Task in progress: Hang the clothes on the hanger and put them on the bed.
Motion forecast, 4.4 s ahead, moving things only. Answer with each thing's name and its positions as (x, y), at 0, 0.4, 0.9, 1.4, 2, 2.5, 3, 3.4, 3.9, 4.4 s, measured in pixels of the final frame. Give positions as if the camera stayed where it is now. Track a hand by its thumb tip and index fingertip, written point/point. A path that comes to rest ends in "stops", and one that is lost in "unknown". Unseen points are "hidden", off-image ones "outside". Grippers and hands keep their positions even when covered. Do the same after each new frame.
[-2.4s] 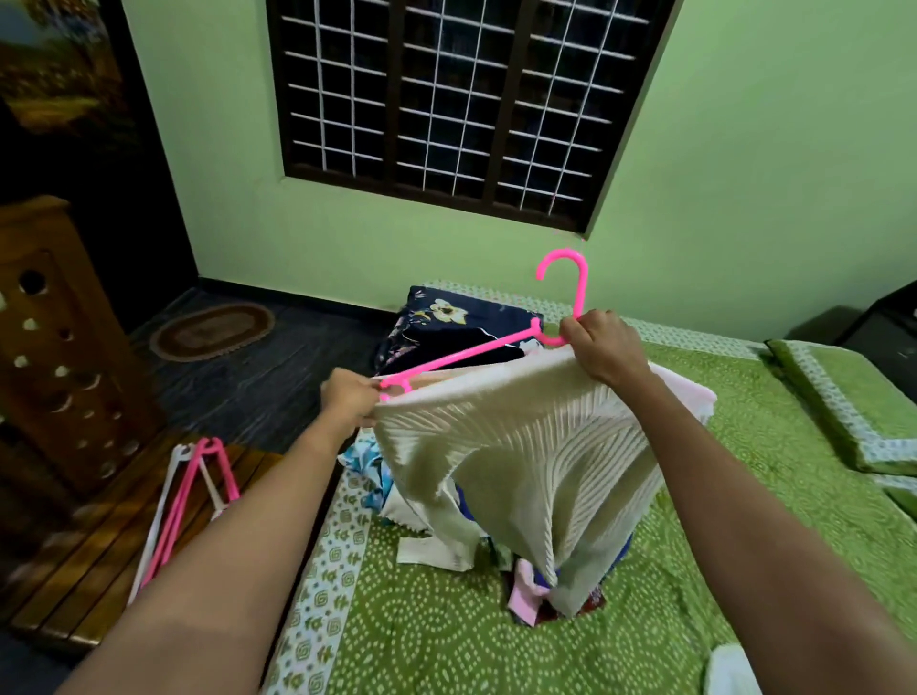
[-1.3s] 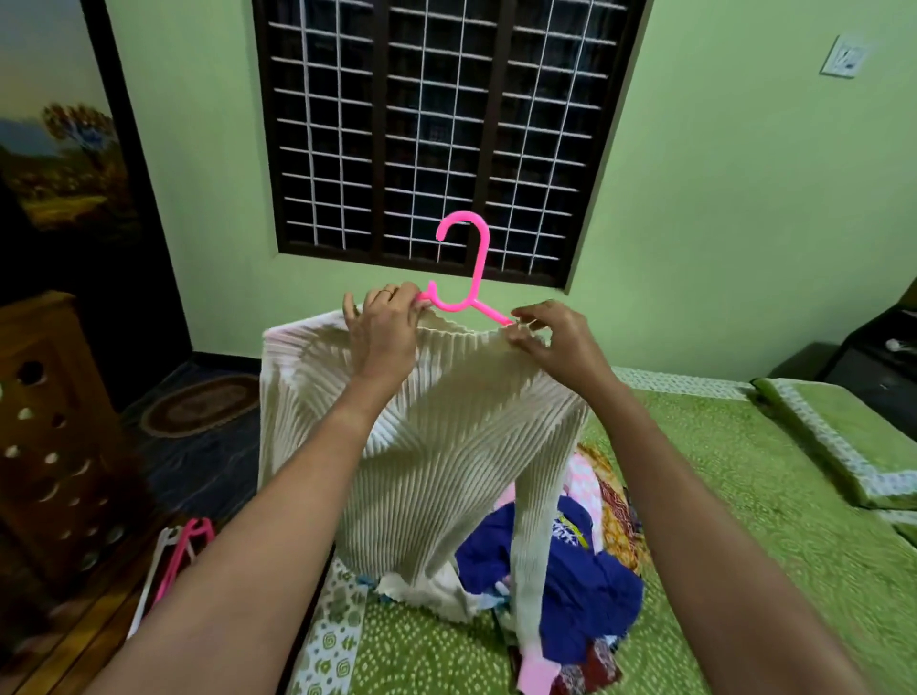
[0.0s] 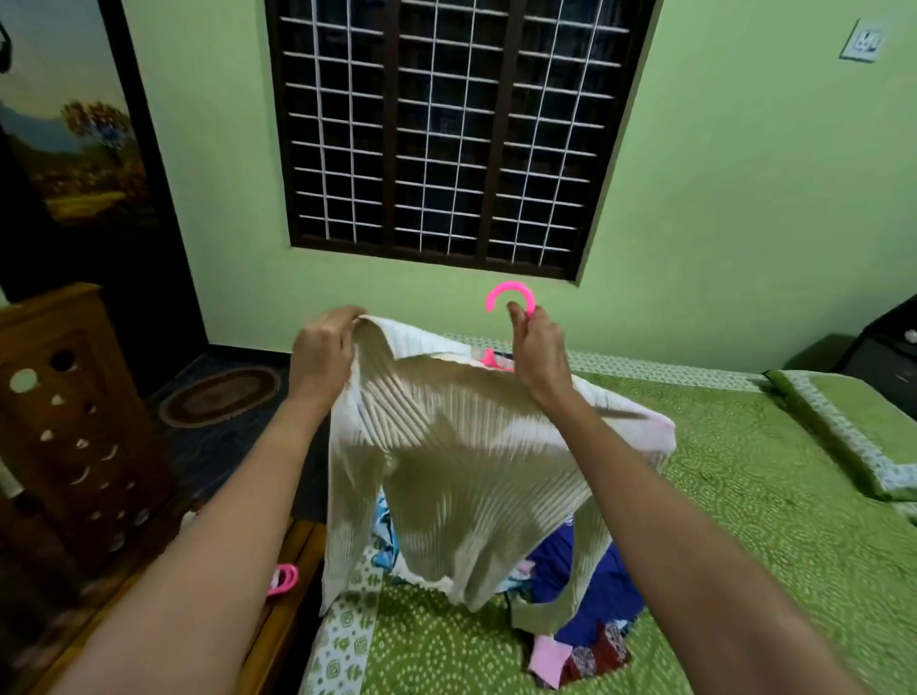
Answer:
cream ribbed sweater: (466, 459) (458, 481) (450, 463) (436, 455) (512, 536) outside outside outside outside outside
pink plastic hanger: (504, 351) (481, 346) (482, 339) (451, 359) (528, 401) (834, 532) outside outside outside outside
left hand: (349, 319)/(357, 311) (465, 341)/(469, 327) (456, 335)/(459, 336) (414, 365)/(420, 368) (520, 429)/(509, 418) outside outside unknown
right hand: (516, 304)/(517, 325) (488, 287)/(488, 308) (524, 351)/(520, 351) (544, 338)/(527, 334) (579, 431)/(585, 442) outside unknown

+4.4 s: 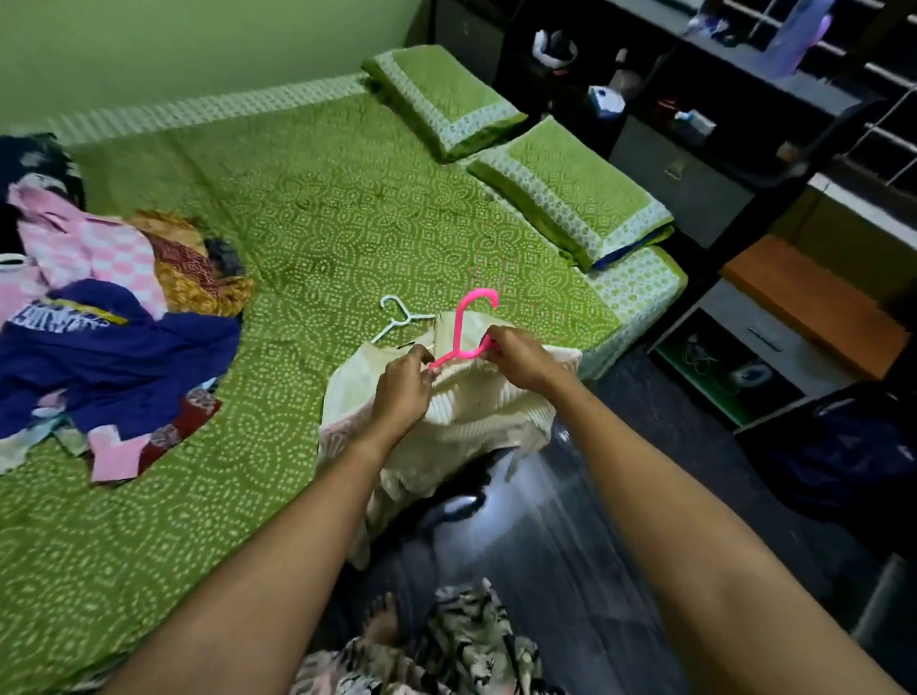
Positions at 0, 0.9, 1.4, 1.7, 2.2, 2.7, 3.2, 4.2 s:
cream ribbed sweater: (456, 423) (432, 391) (405, 384) stops
pink plastic hanger: (461, 351) (385, 318) stops
left hand: (435, 364)/(426, 358) (383, 286)/(380, 296) (294, 288)/(311, 299) outside/(55, 366) outside outside outside outside
right hand: (483, 353)/(486, 350) (403, 277)/(403, 284) (340, 264)/(337, 284) (99, 297)/(86, 325) outside outside outside outside

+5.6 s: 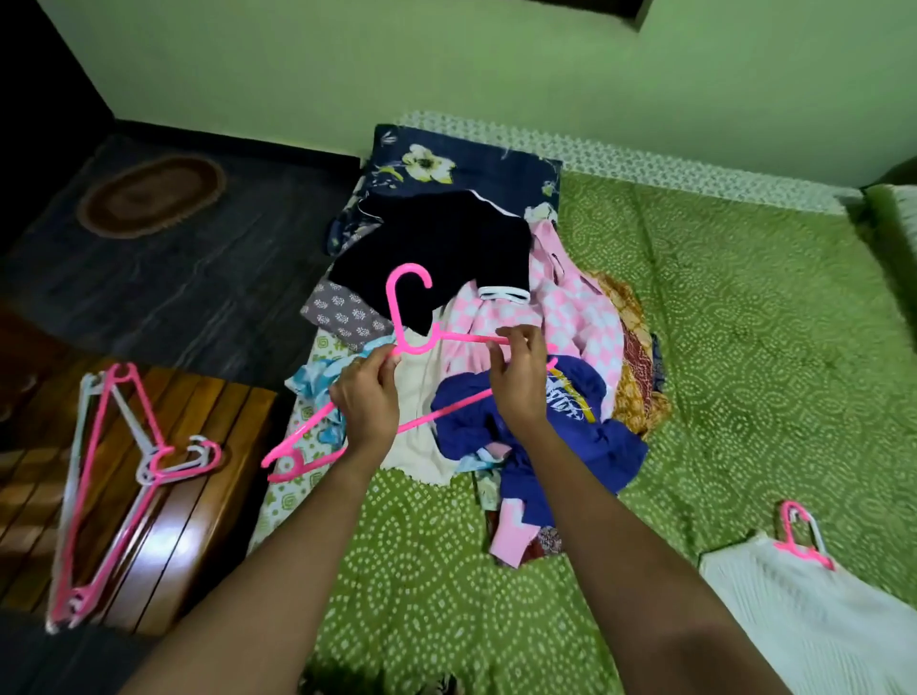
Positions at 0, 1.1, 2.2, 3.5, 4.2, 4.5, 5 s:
pink plastic hanger: (415, 373) (388, 402) (343, 312) (420, 148) (431, 123) (434, 265) (427, 287)
blue Cambridge T-shirt: (552, 430) (543, 426) (420, 477) (405, 642) (530, 586) (607, 535) (675, 521)
left hand: (391, 354)/(392, 352) (377, 389)/(373, 385) (281, 394)/(312, 389) (396, 237)/(393, 198) (325, 204)/(398, 171) (331, 352)/(334, 288) (251, 393)/(275, 314)
right hand: (495, 342)/(498, 337) (526, 427)/(524, 420) (455, 325)/(452, 346) (425, 377)/(476, 264) (772, 79)/(749, 151) outside/(881, 198) outside

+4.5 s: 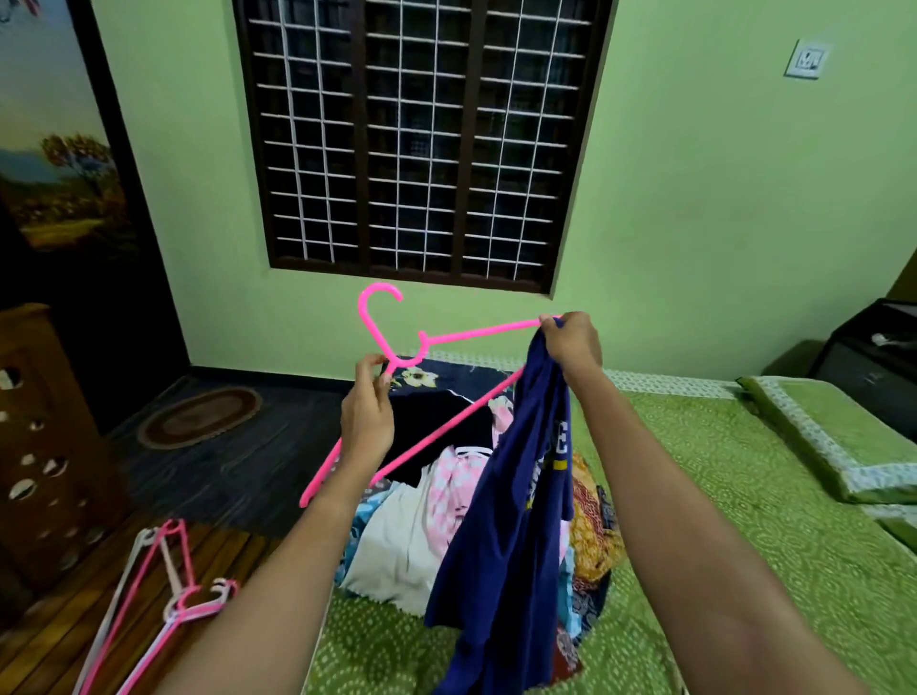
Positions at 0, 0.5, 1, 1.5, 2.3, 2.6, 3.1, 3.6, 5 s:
pink plastic hanger: (415, 375) (412, 383) (400, 390) (391, 393) (400, 390) (396, 383) (424, 372) (485, 362) (415, 304)
blue Cambridge T-shirt: (516, 523) (549, 506) (517, 511) (526, 505) (472, 497) (480, 504) (492, 512) (491, 503) (393, 480)
left hand: (384, 374)/(384, 363) (360, 386)/(364, 373) (361, 391)/(364, 379) (352, 391)/(354, 376) (381, 384)/(384, 380) (448, 392)/(432, 388) (443, 398)/(432, 436) (345, 442)/(344, 440) (383, 306)/(375, 304)
right hand: (544, 316)/(547, 337) (565, 304)/(567, 326) (540, 319)/(549, 332) (532, 315)/(543, 336) (429, 357)/(440, 364) (419, 355)/(424, 360) (448, 350)/(458, 359) (514, 344)/(532, 370) (458, 304)/(461, 304)

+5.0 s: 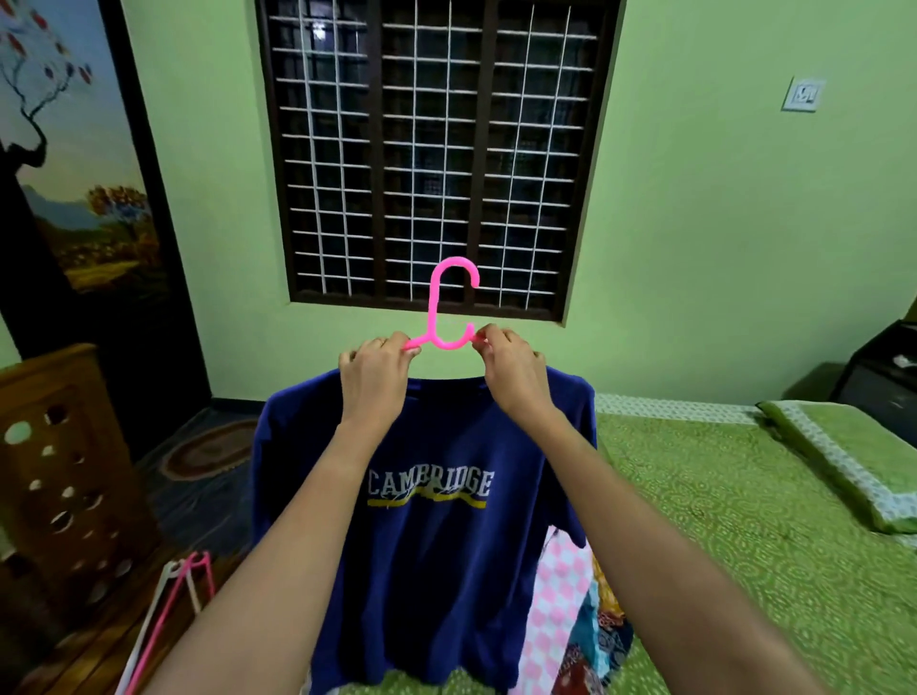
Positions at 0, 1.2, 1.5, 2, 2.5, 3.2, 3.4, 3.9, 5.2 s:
pink plastic hanger: (441, 341) (888, 647) outside outside outside outside outside stops
blue Cambridge T-shirt: (430, 509) outside outside outside outside outside outside outside outside
left hand: (412, 343)/(403, 341) outside unknown

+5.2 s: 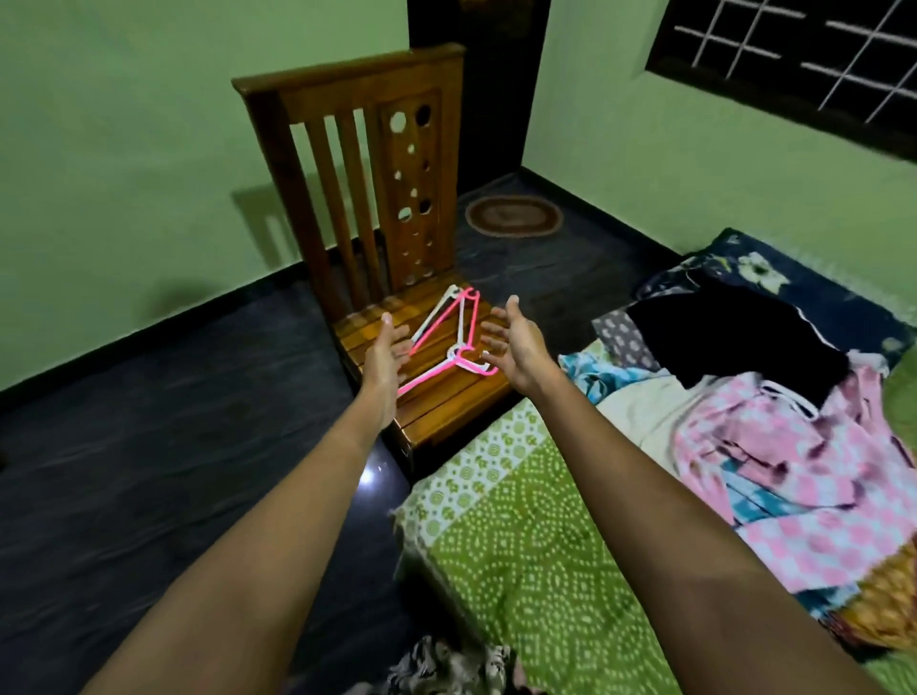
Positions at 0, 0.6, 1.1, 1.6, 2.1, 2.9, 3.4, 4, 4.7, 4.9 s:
pink plastic hanger: (447, 348) (447, 348) (447, 345) (445, 312) (512, 273) (708, 357) (684, 357) (672, 364) (667, 360) (664, 358)
left hand: (387, 311)/(415, 325) (429, 328)/(430, 330) (441, 372)/(438, 366) (430, 323)/(435, 328) (496, 260)/(491, 277) (687, 329)/(697, 322) (671, 334)/(673, 327) (667, 344)/(661, 342) (661, 339)/(655, 336) (660, 340)/(653, 339)
right hand: (509, 298)/(486, 311) (495, 331)/(485, 342) (487, 362)/(489, 372) (484, 315)/(485, 313) (562, 271)/(574, 266) (770, 357)/(774, 348) (750, 440)/(753, 440) (765, 478)/(763, 454) (734, 447)/(737, 430) (769, 432)/(767, 422)

